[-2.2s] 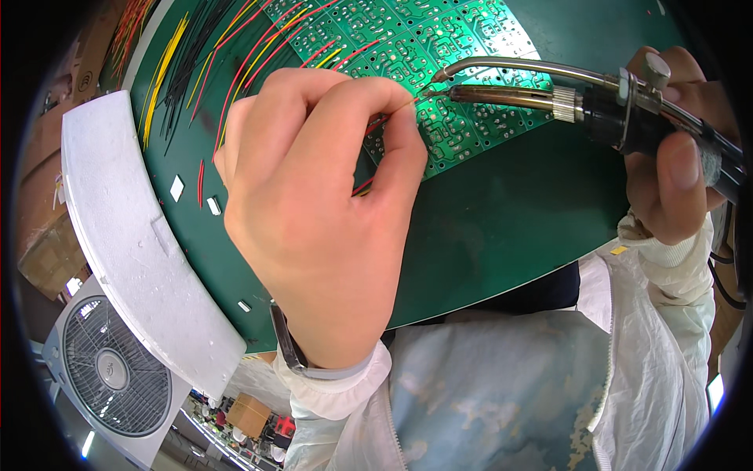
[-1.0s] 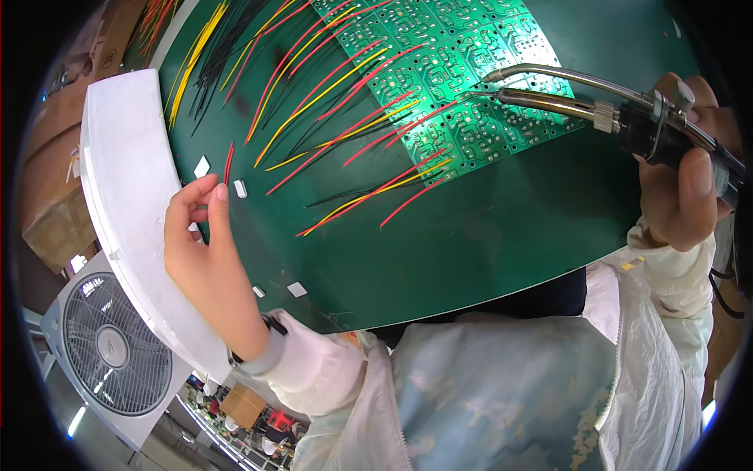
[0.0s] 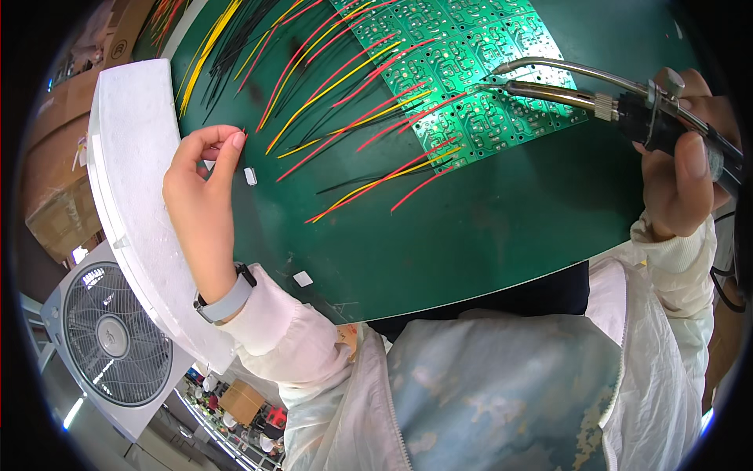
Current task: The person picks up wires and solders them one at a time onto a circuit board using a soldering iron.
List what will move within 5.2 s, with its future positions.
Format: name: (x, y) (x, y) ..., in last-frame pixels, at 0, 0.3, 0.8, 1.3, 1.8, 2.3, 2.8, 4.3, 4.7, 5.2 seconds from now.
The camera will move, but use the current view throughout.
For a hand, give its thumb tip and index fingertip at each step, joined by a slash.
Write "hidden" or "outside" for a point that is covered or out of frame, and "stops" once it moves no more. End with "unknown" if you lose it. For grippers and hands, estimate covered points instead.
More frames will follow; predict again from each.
soldering iron with solder feed tube: (633, 115) (639, 132) (649, 183) (627, 188) (622, 189) (624, 192) (638, 175) (624, 190) (643, 172) (672, 88)
short red wire: (244, 133) hidden hidden hidden hidden hidden hidden hidden hidden (418, 236)
left hand: (234, 135)/(231, 136) (255, 147)/(242, 143) (441, 166)/(450, 153) (450, 160)/(459, 149) (454, 162)/(463, 149) (458, 160)/(468, 147) (457, 162)/(463, 149) (458, 162)/(466, 152) (459, 157)/(467, 146) (440, 158)/(442, 132)
right hand: (693, 149)/(676, 100) (710, 165)/(690, 103) (703, 214)/(676, 166) (678, 250)/(681, 177) (668, 251)/(681, 175) (668, 257)/(683, 182) (690, 222)/(678, 161) (668, 249)/(677, 181) (694, 212)/(686, 169) (709, 101)/(701, 95)

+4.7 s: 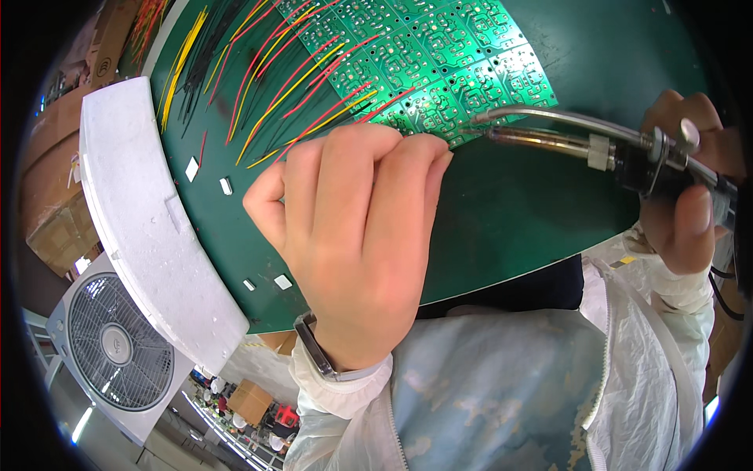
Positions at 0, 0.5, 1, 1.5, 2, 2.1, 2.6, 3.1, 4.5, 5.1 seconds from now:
soldering iron with solder feed tube: (629, 161) (659, 65) (658, 42) hidden outside outside outside outside outside outside
thin black wire: hidden hidden hidden hidden hidden hidden outside (245, 74) (285, 67) (294, 60)
left hand: (421, 156)/(424, 146) (404, 158)/(396, 133) (408, 222)/(392, 215) (357, 172)/(314, 154) (207, 26)/(201, 24) (231, 15)/(224, 11) (218, 12)/(212, 17) (249, 56)/(235, 56) (300, 60)/(282, 55) (294, 61)/(281, 54)

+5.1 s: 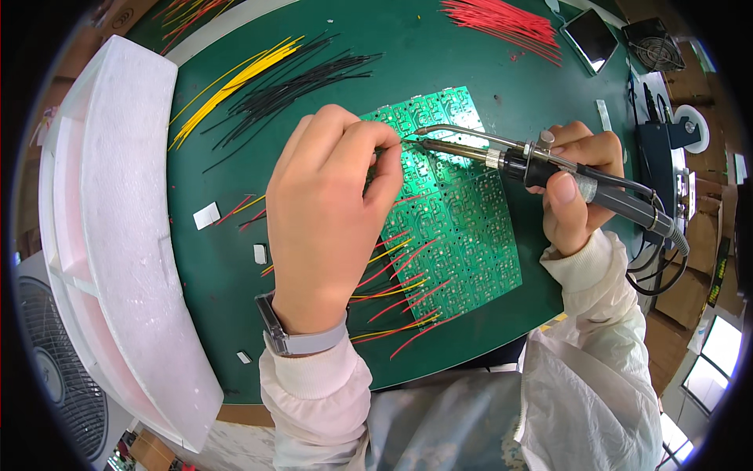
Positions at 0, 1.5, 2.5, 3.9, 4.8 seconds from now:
soldering iron with solder feed tube: (524, 166) (544, 138) (557, 198) (539, 208) (544, 210)
thin black wire: (379, 151) (316, 174) stops
thin black wire: hidden (336, 67) (415, 185) (422, 185) (424, 185)
left hand: (376, 151)/(378, 143) (333, 70)/(326, 58) (392, 204)/(396, 198) (391, 198)/(402, 190) (390, 199)/(404, 192)
right hand: (548, 181)/(559, 154) (583, 137)/(581, 131) (591, 213)/(594, 175) (571, 236)/(583, 193) (571, 244)/(587, 199)

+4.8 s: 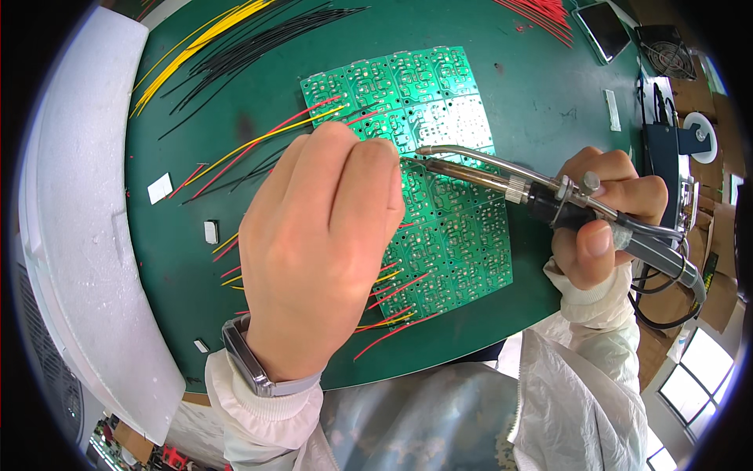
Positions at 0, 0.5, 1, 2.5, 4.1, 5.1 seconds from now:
soldering iron with solder feed tube: (548, 201) (546, 198) (543, 199) (566, 161) (552, 218) (541, 246)
thin black wire: (404, 159) (404, 160) (404, 161) (298, 190) stops
thin black wire: hidden hidden hidden (311, 37) (381, 230) (415, 214)
left hand: (362, 175)/(378, 166) (363, 174)/(379, 164) (361, 173)/(378, 168) (317, 62)/(307, 59) (373, 217)/(387, 215) (366, 217)/(392, 213)
right hand: (580, 246)/(599, 194) (567, 237)/(596, 186) (558, 240)/(595, 189) (611, 174)/(604, 149) (613, 233)/(592, 198) (573, 288)/(598, 240)

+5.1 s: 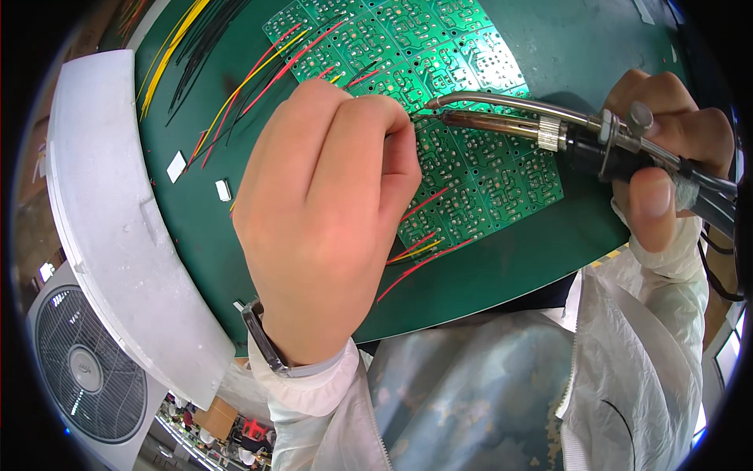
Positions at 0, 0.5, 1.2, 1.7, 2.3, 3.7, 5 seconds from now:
soldering iron with solder feed tube: (588, 145) (589, 140) (604, 131) (601, 131) (608, 128) (604, 187) (600, 190)
thin black wire: (414, 119) (417, 116) (416, 110) (336, 168) stops
thin black wire: hidden hidden hidden outside outside (407, 197) (416, 192)
left hand: (369, 139)/(387, 123) (373, 139)/(392, 123) (366, 149)/(382, 128) outside outside (418, 188)/(418, 182) (410, 182)/(419, 177)
right hand: (638, 200)/(658, 133) (634, 192)/(655, 124) (653, 172)/(660, 111) (650, 170)/(659, 111) (655, 165)/(663, 108) (642, 224)/(654, 160) (632, 228)/(655, 172)

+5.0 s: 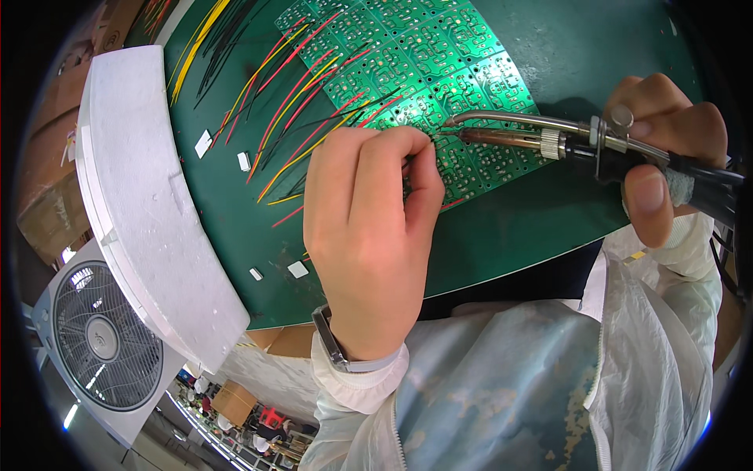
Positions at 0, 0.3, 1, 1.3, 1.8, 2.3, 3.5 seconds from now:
soldering iron with solder feed tube: (591, 153) (584, 155) (617, 105) (640, 25) (629, 37) (633, 179) (610, 202)
thin black wire: (409, 161) (410, 162) (370, 180) (349, 190) stops
thin black wire: hidden hidden hidden hidden (235, 18) (432, 200) (435, 209)
left hand: (402, 151)/(406, 144) (404, 151)/(408, 144) (417, 158)/(420, 144) (258, 43)/(253, 24) (232, 40)/(231, 29) (437, 189)/(438, 176) (445, 202)/(445, 192)
right hand: (629, 192)/(649, 132) (624, 190)/(646, 129) (675, 135)/(668, 89) unknown

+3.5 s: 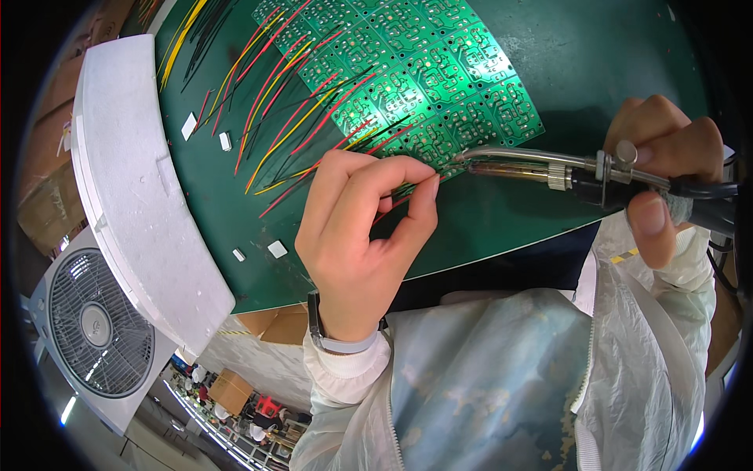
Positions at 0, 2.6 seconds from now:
soldering iron with solder feed tube: (594, 184) (592, 220)
thin black wire: (406, 188) (421, 194)
right hand: (634, 223)/(651, 158) (608, 283)/(644, 219)

